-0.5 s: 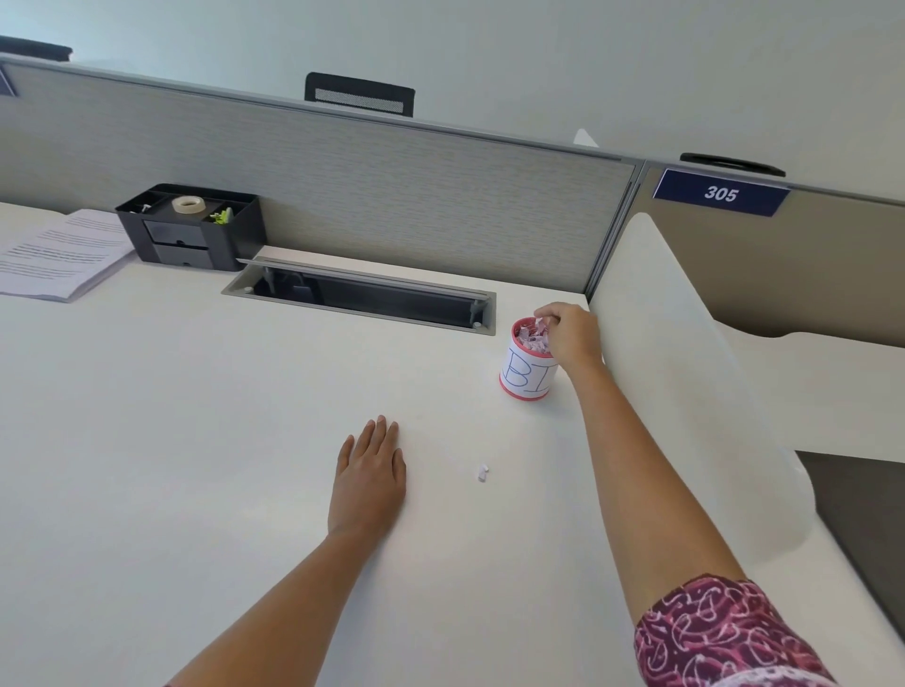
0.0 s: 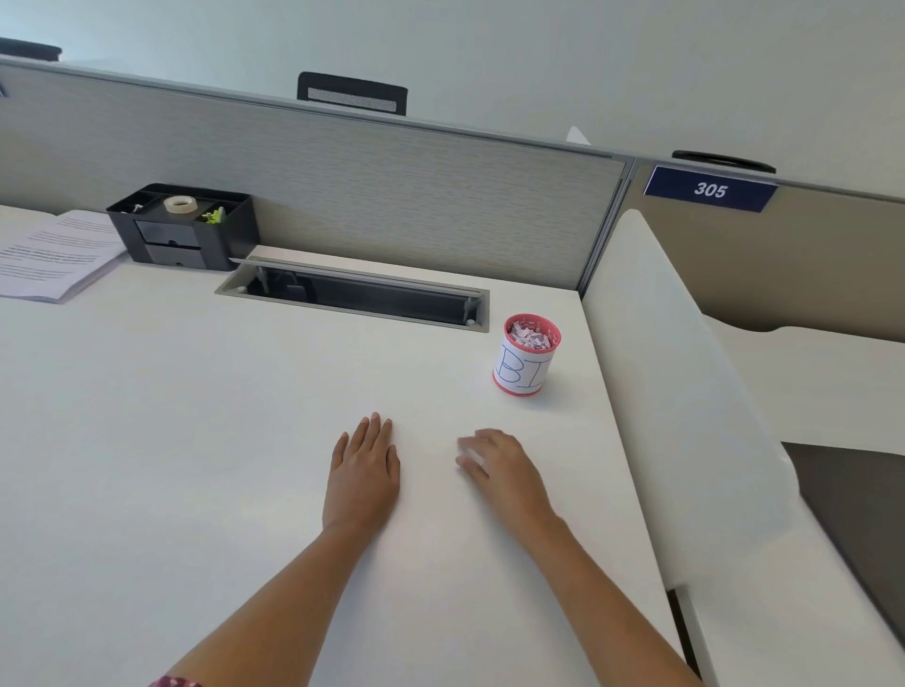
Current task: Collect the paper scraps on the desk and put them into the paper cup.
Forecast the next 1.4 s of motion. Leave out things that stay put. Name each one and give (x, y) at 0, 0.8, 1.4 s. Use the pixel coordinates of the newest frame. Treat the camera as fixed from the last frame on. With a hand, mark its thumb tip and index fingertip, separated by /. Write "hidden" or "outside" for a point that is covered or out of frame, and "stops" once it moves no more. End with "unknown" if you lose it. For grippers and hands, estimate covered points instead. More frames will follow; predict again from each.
small white paper scrap: (474, 458) (535, 327) hidden
right hand: (466, 456)/(461, 442) (547, 323)/(536, 318) (521, 345)/(505, 316)

